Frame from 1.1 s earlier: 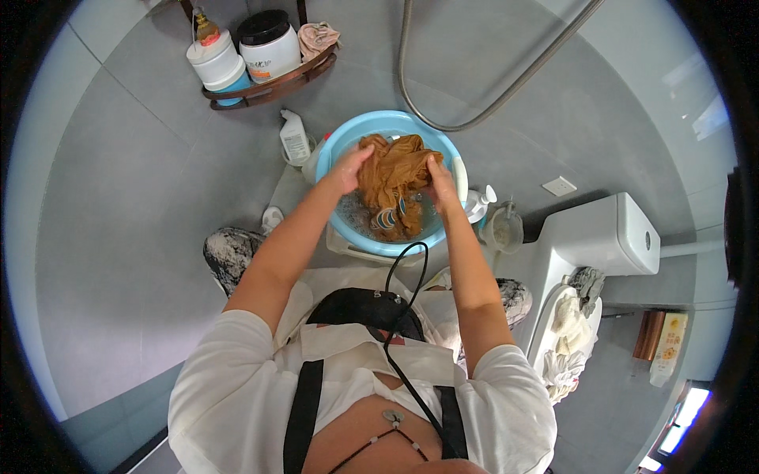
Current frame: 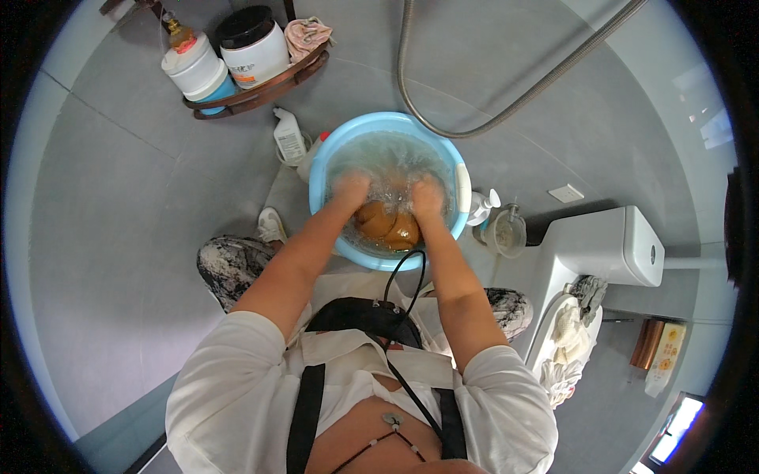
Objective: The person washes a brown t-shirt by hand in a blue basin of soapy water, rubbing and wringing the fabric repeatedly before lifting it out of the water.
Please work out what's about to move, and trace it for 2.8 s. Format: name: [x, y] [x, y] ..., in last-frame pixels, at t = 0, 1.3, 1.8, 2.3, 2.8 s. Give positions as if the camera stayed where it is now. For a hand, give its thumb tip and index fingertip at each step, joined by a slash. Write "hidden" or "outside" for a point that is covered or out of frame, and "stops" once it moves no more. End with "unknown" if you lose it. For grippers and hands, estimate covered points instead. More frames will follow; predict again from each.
brown t-shirt: [388, 216] [394, 206] [405, 153] [450, 114] [431, 126]
left hand: [371, 186]/[366, 178] [375, 183]/[380, 157] [357, 88]/[364, 72] unknown
right hand: [409, 195]/[417, 181] [433, 206]/[435, 177] [486, 114]/[483, 103] unknown

